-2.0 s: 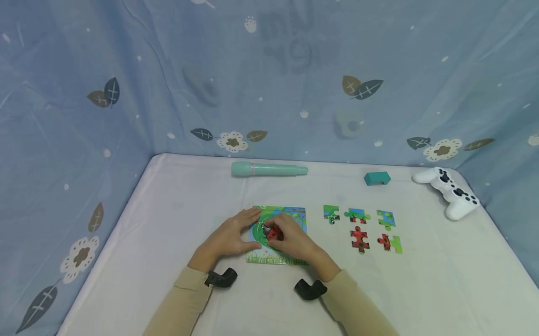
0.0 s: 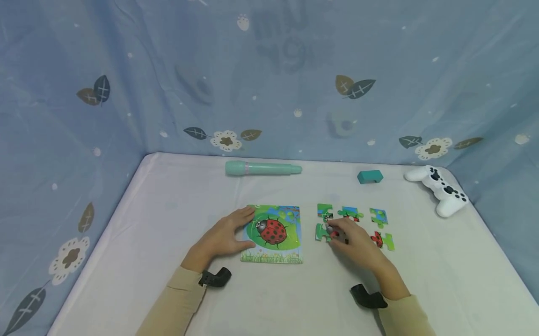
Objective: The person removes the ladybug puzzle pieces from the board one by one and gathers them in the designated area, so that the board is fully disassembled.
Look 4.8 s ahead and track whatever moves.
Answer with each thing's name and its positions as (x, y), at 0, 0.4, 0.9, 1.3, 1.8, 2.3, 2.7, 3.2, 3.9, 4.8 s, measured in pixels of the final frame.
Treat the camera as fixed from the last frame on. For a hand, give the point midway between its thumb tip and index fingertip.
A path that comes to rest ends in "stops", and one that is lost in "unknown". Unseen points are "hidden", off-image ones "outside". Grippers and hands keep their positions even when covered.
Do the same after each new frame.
light green corner puzzle piece: (292, 255) (292, 255) (292, 255) (292, 255) (292, 255) (290, 252) (290, 250) (291, 247) (298, 243) (380, 258)
left hand: (257, 230) (256, 229) (257, 229) (267, 236) (282, 252) stops
right hand: (331, 234) (332, 235) (324, 235) (309, 241) (290, 245) (288, 248) (288, 248) (290, 248) (300, 243) (382, 258)

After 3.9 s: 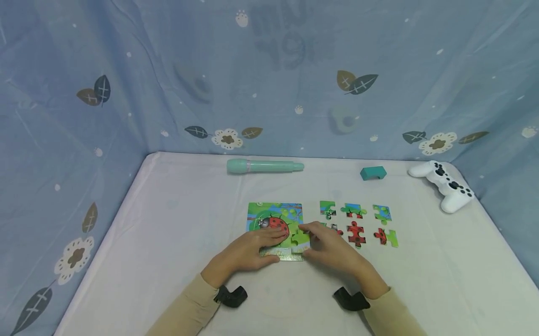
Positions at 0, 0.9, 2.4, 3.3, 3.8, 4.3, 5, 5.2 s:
light green corner puzzle piece: (301, 242) (384, 256) (391, 260) stops
left hand: (285, 250) (285, 250) (285, 249) (267, 249) stops
right hand: (302, 241) (386, 256) (391, 255) (293, 247) (271, 249) (272, 249) (275, 247) (278, 246)

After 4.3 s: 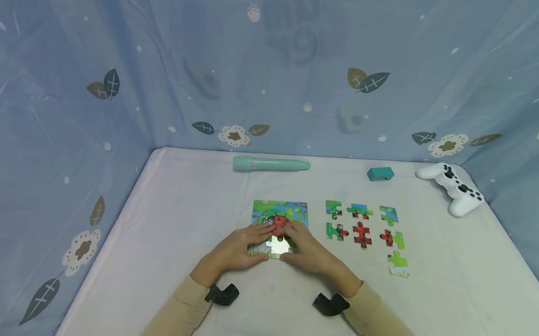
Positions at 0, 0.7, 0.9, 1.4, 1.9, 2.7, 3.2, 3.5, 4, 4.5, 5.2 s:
edge puzzle piece with ladybug legs and grass: (279, 245) (281, 244) (284, 242) (298, 236) (343, 246) (369, 263) stops
right hand: (278, 248) (280, 246) (283, 244) (301, 236) (346, 248) (371, 267) (369, 262) (349, 254) (296, 245) (265, 245) (263, 244)

